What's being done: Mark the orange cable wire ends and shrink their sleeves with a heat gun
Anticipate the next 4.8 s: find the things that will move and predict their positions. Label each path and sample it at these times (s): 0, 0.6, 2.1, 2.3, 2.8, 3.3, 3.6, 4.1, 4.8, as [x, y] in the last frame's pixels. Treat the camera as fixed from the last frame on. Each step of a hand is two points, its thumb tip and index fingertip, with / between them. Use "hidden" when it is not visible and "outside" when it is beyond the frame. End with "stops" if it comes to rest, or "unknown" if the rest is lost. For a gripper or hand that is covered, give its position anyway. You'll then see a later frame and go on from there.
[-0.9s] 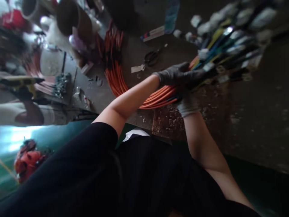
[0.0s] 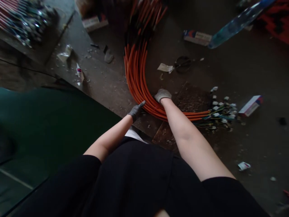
large bundle of orange cables with white connectors: [149, 105] [151, 102] [178, 113] [171, 109] [148, 105] [146, 103] stops
red tie ribbon with white tag: hidden [158, 110] [137, 110] [151, 81] [158, 98] [165, 99] [172, 87] [138, 75] [112, 65]
left hand: [147, 99]/[146, 107] [151, 103]/[148, 105] [169, 136]/[157, 135] [163, 92]/[164, 88] [152, 104]/[158, 101] [151, 108]/[156, 103] [166, 84]/[164, 75] [131, 59]/[134, 65] [100, 48]/[105, 54]
right hand: [153, 96]/[156, 95] [163, 97]/[166, 100] [154, 112]/[162, 103] [165, 93]/[161, 90] [162, 105]/[159, 104] [169, 98]/[167, 97] [173, 87]/[171, 87] [137, 85]/[138, 86] [123, 72]/[121, 74]

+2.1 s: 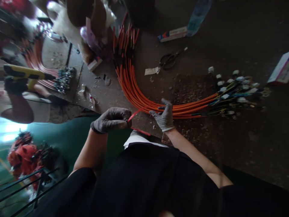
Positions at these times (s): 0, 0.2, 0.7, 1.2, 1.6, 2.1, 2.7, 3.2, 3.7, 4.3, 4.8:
large bundle of orange cables with white connectors: [147, 105] [135, 104] [146, 108] [145, 107] [145, 107] [145, 107] [145, 107] [145, 107] [137, 100] [140, 108] [140, 108]
red tie ribbon with white tag: [135, 115] [140, 87] [158, 99] [165, 97] [164, 85] [132, 85] [112, 86] [101, 69] stops
small bunch of orange cables: hidden hidden hidden hidden hidden hidden hidden hidden hidden [141, 69] [126, 123]
left hand: [134, 124]/[131, 127] [120, 94]/[127, 91] [150, 106]/[156, 102] [150, 110]/[154, 104] [151, 86]/[150, 79] [117, 78]/[123, 81] [98, 79]/[103, 81] [107, 82]/[107, 92] [121, 98]/[122, 101] [111, 89]/[118, 95] [69, 64]/[82, 76]
right hand: [148, 113]/[155, 103] [153, 93]/[150, 92] [161, 105]/[160, 104] [165, 95]/[163, 96] [157, 85]/[157, 87] [129, 94]/[131, 95] [118, 88]/[118, 91] [137, 111]/[141, 100] [138, 104]/[140, 98] [145, 81]/[151, 79] [164, 124]/[166, 123]

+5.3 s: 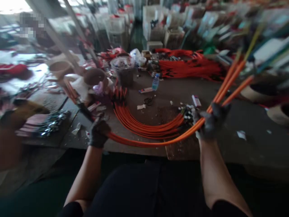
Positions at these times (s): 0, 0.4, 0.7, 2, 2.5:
small bunch of orange cables: [151, 144] [111, 129] [104, 138] [111, 137] [113, 145]
left hand: [103, 115]/[102, 117] [111, 123]/[109, 119] [75, 117]/[84, 118] [45, 105]/[51, 107] [58, 98]/[68, 104]
right hand: [195, 114]/[197, 115] [109, 135]/[109, 129] [104, 138]/[107, 140] [138, 137]/[140, 136] [150, 143]/[145, 141]

